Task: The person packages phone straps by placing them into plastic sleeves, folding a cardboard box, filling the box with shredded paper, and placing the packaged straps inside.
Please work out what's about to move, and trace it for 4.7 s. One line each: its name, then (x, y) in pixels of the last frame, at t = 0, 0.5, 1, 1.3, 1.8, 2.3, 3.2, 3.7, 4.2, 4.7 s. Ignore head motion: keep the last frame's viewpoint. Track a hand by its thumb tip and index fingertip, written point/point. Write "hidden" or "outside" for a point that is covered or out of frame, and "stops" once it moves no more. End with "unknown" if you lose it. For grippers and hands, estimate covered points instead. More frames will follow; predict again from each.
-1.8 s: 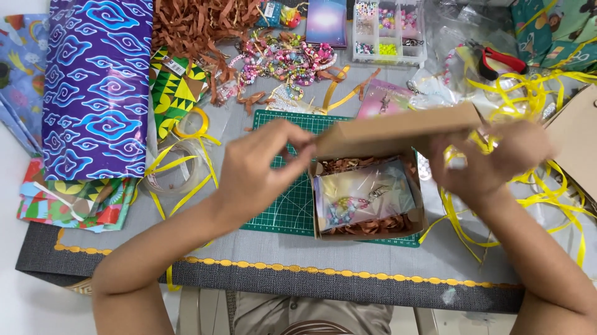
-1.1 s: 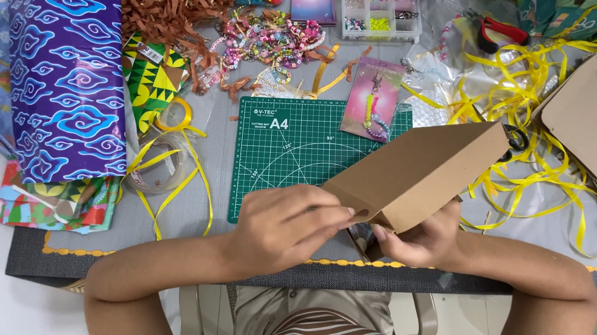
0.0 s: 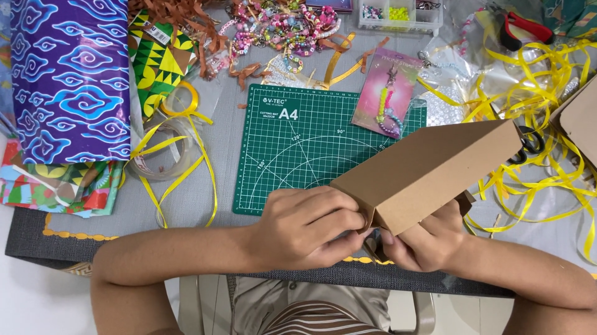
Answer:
brown cardboard box: (420, 181) (417, 186) (413, 183) (414, 183) (418, 183) (416, 188) (381, 167) (378, 166) (374, 169) (365, 170)
left hand: (366, 218)/(357, 223) (365, 224)/(356, 227) (360, 227)/(354, 229) (362, 227)/(360, 225) (363, 225)/(371, 221) (371, 243)/(383, 203) (302, 133)/(327, 106) (303, 143)/(315, 127) (299, 133)/(319, 115) (290, 126)/(314, 123)
right hand: (391, 233)/(392, 224) (385, 237)/(395, 225) (380, 238)/(387, 224) (384, 225)/(386, 218) (393, 185)/(394, 182) (392, 209)/(392, 204) (493, 132)/(467, 108) (475, 136)/(461, 127) (478, 137)/(457, 131) (475, 144)/(448, 135)

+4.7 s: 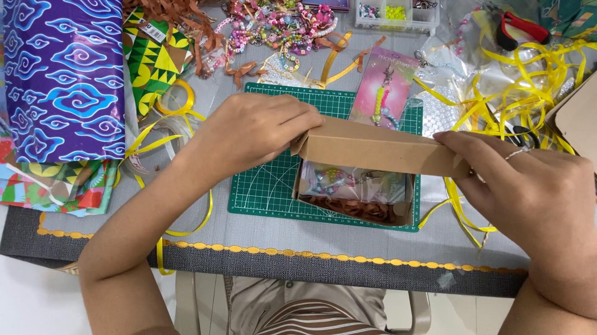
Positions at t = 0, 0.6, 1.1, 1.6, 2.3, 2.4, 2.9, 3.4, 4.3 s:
brown cardboard box: (366, 169) (369, 162) (363, 164) (365, 163) (353, 174) (353, 175) (352, 173) (353, 174) (360, 177)
left hand: (291, 125)/(315, 122) (299, 127)/(317, 109) (289, 124)/(313, 117) (299, 126)/(320, 107) (264, 159)/(329, 136) (271, 179)/(335, 148) (283, 201)/(357, 179) (287, 185)/(357, 177) (315, 205)/(342, 182)
right hand: (476, 144)/(449, 135) (479, 132)/(457, 121) (465, 147)/(442, 134) (468, 143)/(454, 131) (419, 224)/(381, 179) (406, 230)/(379, 181) (421, 222)/(377, 185) (411, 200)/(369, 177) (388, 233)/(374, 179)

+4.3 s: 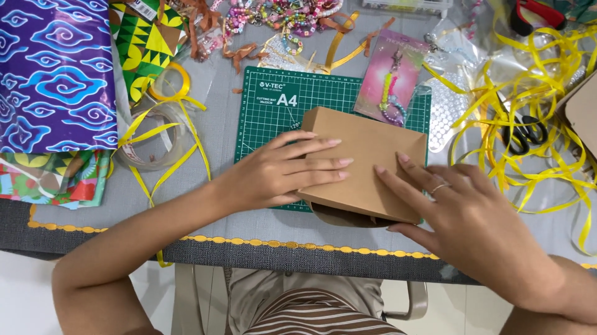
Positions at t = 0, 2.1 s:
brown cardboard box: (364, 167) (366, 187)
left hand: (315, 196)/(345, 174) (321, 200)/(338, 194)
right hand: (392, 226)/(380, 171) (403, 237)/(405, 225)

